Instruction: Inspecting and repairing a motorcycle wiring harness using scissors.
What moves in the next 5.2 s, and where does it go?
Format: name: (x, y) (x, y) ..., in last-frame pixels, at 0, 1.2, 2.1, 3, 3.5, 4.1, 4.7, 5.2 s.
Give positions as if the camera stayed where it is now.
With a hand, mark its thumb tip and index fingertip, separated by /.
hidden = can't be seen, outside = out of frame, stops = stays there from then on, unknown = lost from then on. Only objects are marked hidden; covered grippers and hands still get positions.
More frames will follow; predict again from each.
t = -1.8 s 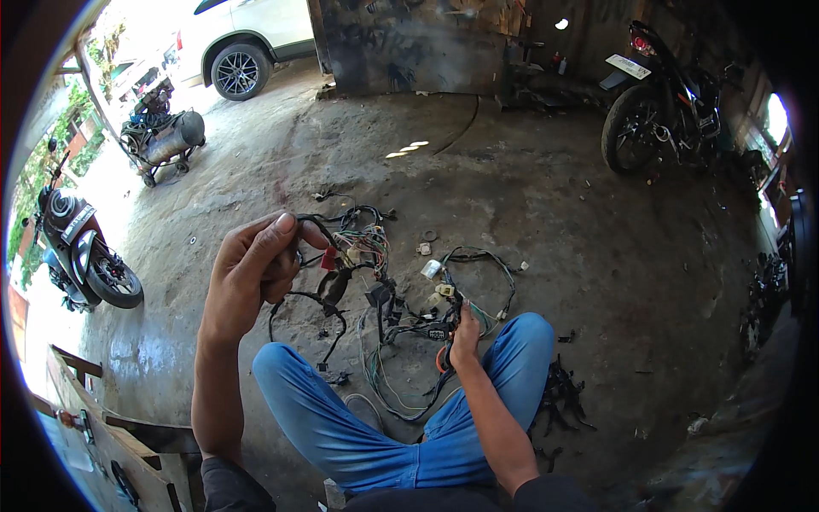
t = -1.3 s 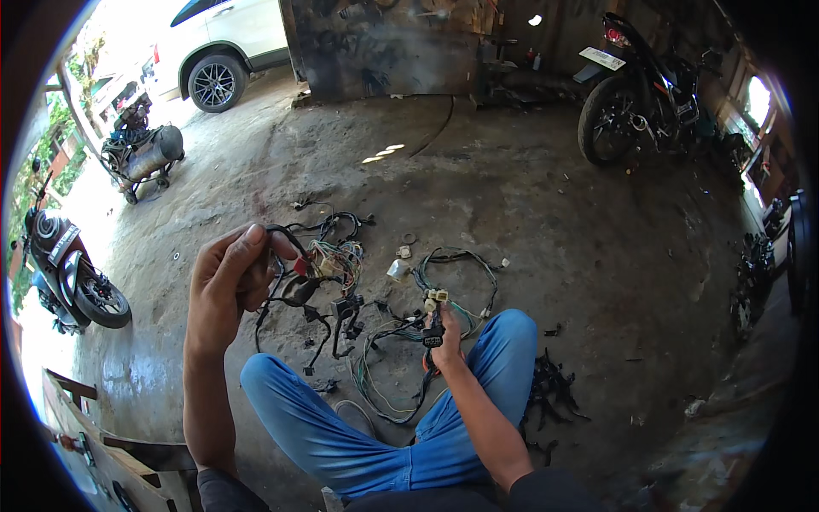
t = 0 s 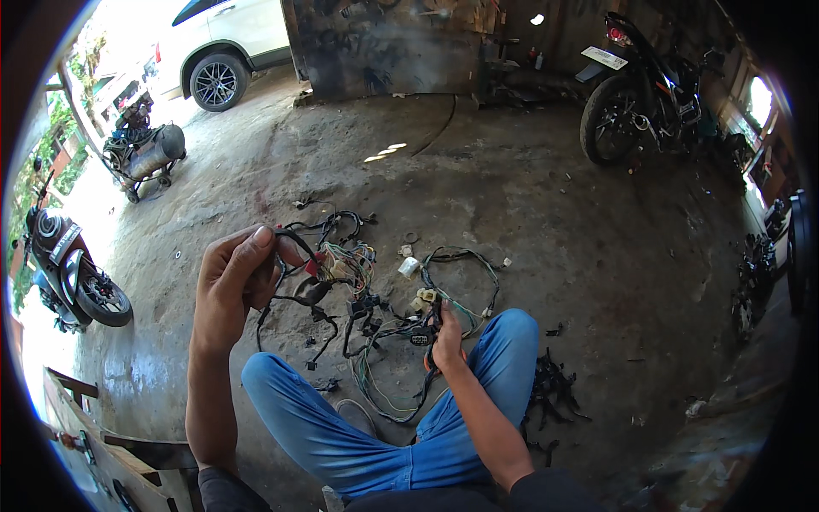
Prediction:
wire bundle with red connector: (329, 275) (325, 278) (329, 271) (327, 270) (322, 262) (314, 243) (314, 238) (315, 233)
black wiring harness with white connectors: (426, 325) (422, 311) (419, 311) stops
left hand: (258, 226)/(290, 259) (260, 225)/(288, 259) (265, 219)/(294, 252) (259, 219)/(287, 250) (251, 207)/(282, 234) (249, 188)/(283, 204) (255, 176)/(290, 179) (252, 175)/(289, 177)

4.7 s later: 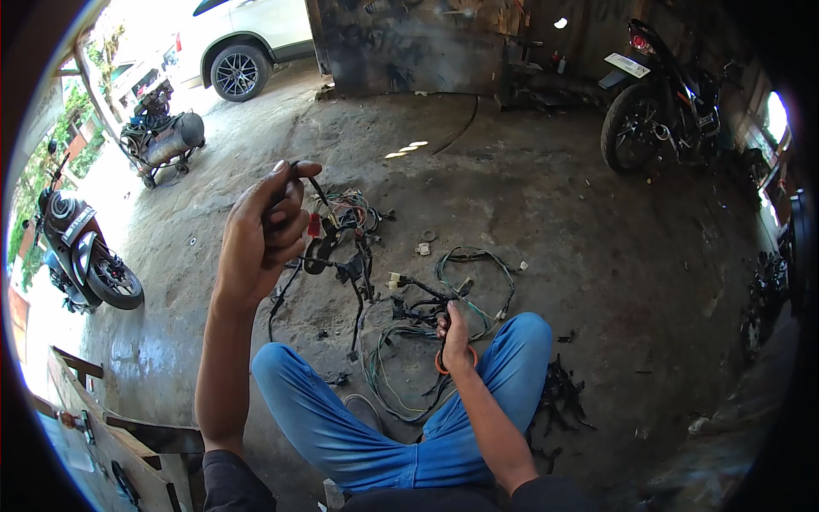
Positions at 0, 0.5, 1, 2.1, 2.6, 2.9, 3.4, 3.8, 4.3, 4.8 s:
wire bundle with red connector: (333, 232) (335, 226) (336, 230) (300, 218) (502, 190) (567, 268) (504, 310) stops
black wiring harness with white connectors: (429, 310) (429, 309) (427, 310) (408, 329) (388, 324) (386, 323) (407, 307) (370, 305) (367, 286) (349, 277)
orange-handled scissors: (440, 358) (440, 358) (440, 358) (440, 358) (440, 358) (440, 358) (440, 358) (440, 358) (444, 347) (433, 338)
left hand: (278, 166)/(313, 171) (276, 165)/(313, 168) (271, 171)/(310, 175) (299, 155)/(313, 160) (514, 171)/(514, 170) (571, 253)/(568, 247) (478, 302)/(473, 313) (353, 286)/(382, 295) (350, 273)/(376, 292) (326, 265)/(369, 264)
right hand: (452, 303)/(450, 317) (451, 303)/(450, 318) (449, 304)/(446, 317) (414, 330)/(418, 322) (394, 334)/(393, 319) (391, 349)/(391, 334) (423, 321)/(424, 308) (402, 319)/(400, 309) (458, 350)/(474, 349) (462, 329)/(463, 346)

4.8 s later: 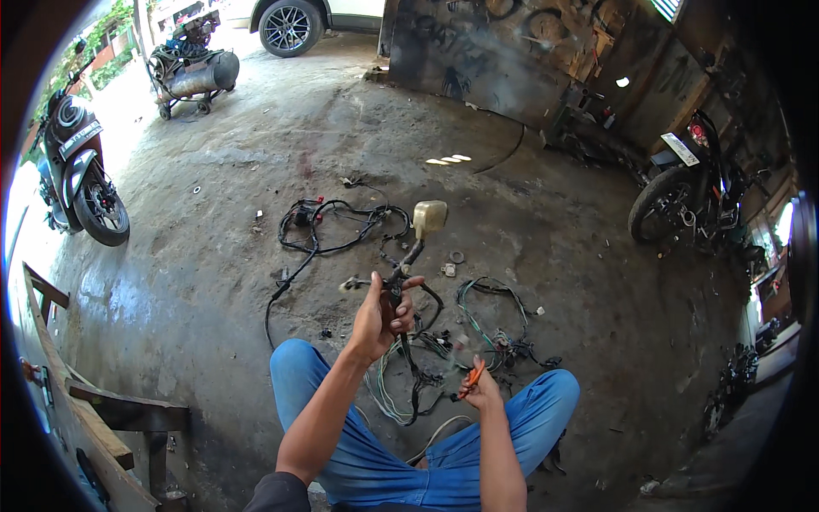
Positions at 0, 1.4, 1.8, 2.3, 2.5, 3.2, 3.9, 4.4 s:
black wiring harness with white connectors: (398, 292) (425, 327) (434, 328) (437, 331) (437, 334) (441, 332) stops
orange-handled scissors: (472, 375) (438, 409) (453, 407) (453, 415) (451, 413) (452, 404) (461, 405) (466, 404)
left hand: (376, 273)/(421, 283) (406, 316)/(450, 326) (429, 343)/(455, 330) (432, 347)/(456, 333) (434, 349)/(456, 334) (436, 349)/(446, 351) (439, 358)/(444, 360) (441, 363)/(447, 360)
right hand: (474, 360)/(470, 376) (434, 404)/(423, 429) (456, 404)/(441, 430) (460, 410)/(438, 440) (457, 408)/(436, 437) (444, 404)/(434, 417) (466, 404)/(449, 431) (464, 405)/(450, 430)

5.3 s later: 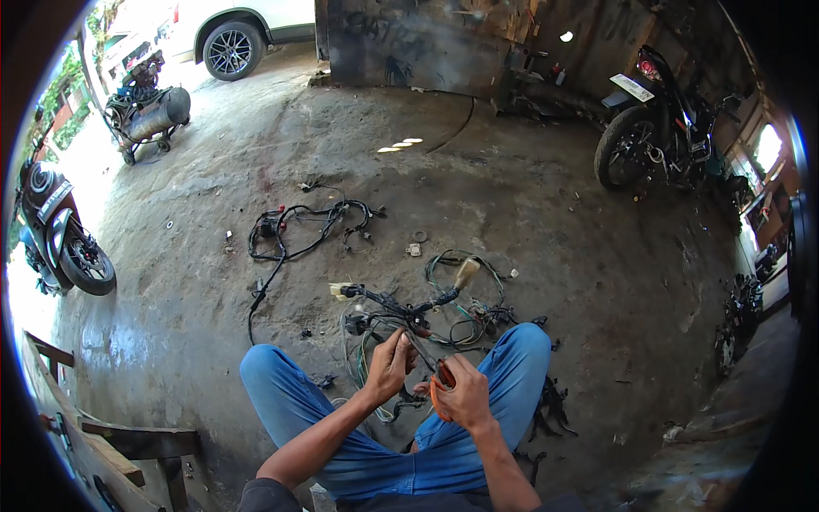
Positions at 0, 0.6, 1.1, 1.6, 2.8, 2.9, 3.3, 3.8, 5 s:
black wiring harness with white connectors: (407, 319) (402, 326) (396, 320) (400, 326) (395, 326) (392, 325) (404, 343) (433, 348) (433, 341)
orange-handled scissors: (434, 375) (465, 263) (457, 342) (440, 329) (452, 345) (461, 343) (438, 319) (471, 322) (476, 323)
left hand: (406, 335)/(423, 335) (400, 331)/(418, 340) (401, 332)/(411, 323) (402, 340)/(410, 326) (400, 341)/(402, 343) (398, 343)/(398, 336) (415, 357)/(414, 340) (417, 366)/(421, 346) (397, 350)/(397, 343)
right hand: (425, 380)/(444, 373) (447, 274)/(454, 293) (422, 347)/(436, 352) (417, 334)/(426, 335) (420, 362)/(429, 363) (434, 354)/(445, 357) (426, 328)/(434, 330) (464, 326)/(455, 340) (448, 359)/(466, 337)

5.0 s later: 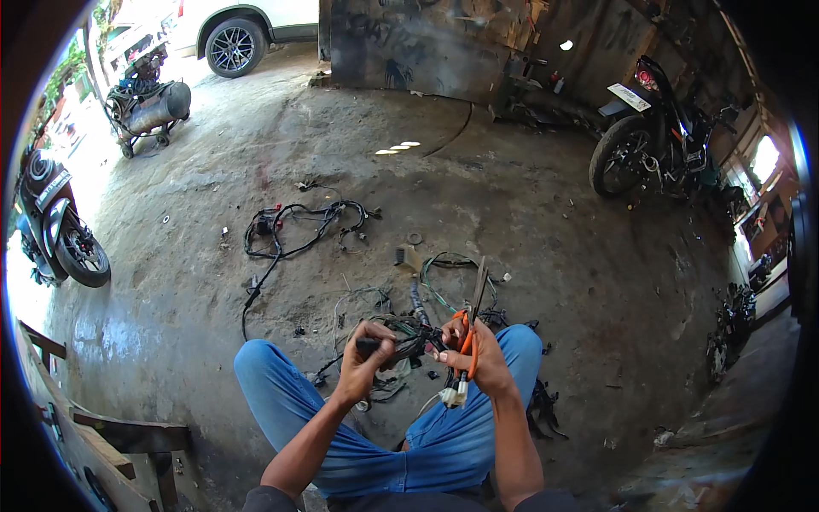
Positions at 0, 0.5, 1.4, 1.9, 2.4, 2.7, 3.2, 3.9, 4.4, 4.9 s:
black wiring harness with white connectors: (427, 339) (428, 343) (431, 351) (438, 348) (450, 352) (451, 351) (437, 360) (486, 357) (453, 354) (462, 342)
orange-handled scissors: (470, 323) (455, 342) (490, 344) (489, 335) (493, 342) (494, 342) (481, 342) (534, 347) (508, 343) (519, 338)
left hand: (392, 348)/(391, 340) (432, 351)/(417, 344) (417, 357)/(416, 361) (434, 372)/(419, 351) (446, 372)/(436, 352) (452, 377)/(446, 361) (426, 371)/(421, 368) (323, 309)/(331, 315) (418, 351)/(408, 321) (392, 330)/(384, 332)
right hand: (441, 357)/(460, 336) (429, 375)/(447, 357) (450, 372)/(472, 353) (460, 361)/(473, 347) (471, 354)/(480, 352) (474, 355)/(482, 353) (464, 366)/(471, 358) (512, 374)/(520, 362) (487, 378)/(496, 363) (483, 361)/(500, 349)

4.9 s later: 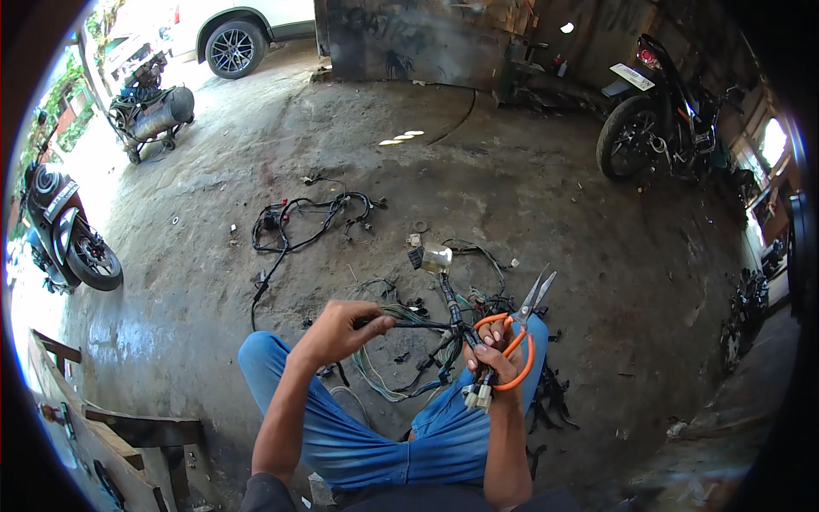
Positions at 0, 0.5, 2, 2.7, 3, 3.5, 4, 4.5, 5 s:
black wiring harness with white connectors: (459, 329) (453, 320) (452, 338) (473, 339) (473, 347) (448, 357) (432, 361) (426, 353) (424, 354)
orange-handled scissors: (518, 324) (510, 316) (517, 368) (535, 352) (543, 358) (524, 369) (515, 355) (506, 343) (504, 344)
left hand: (387, 318)/(381, 320) (331, 297)/(334, 326) (403, 473)/(404, 471) (443, 469)/(446, 460) (416, 422)/(415, 416) (426, 376)/(426, 369) (398, 368)/(413, 367) (381, 345)/(406, 359) (379, 343)/(403, 359)
right hand: (480, 348)/(499, 336) (470, 342)/(489, 329) (455, 365)/(487, 361) (476, 365)/(508, 356) (473, 375)/(507, 362) (458, 389)/(494, 378) (458, 390)/(488, 372) (461, 382)/(477, 361) (460, 382)/(477, 362)

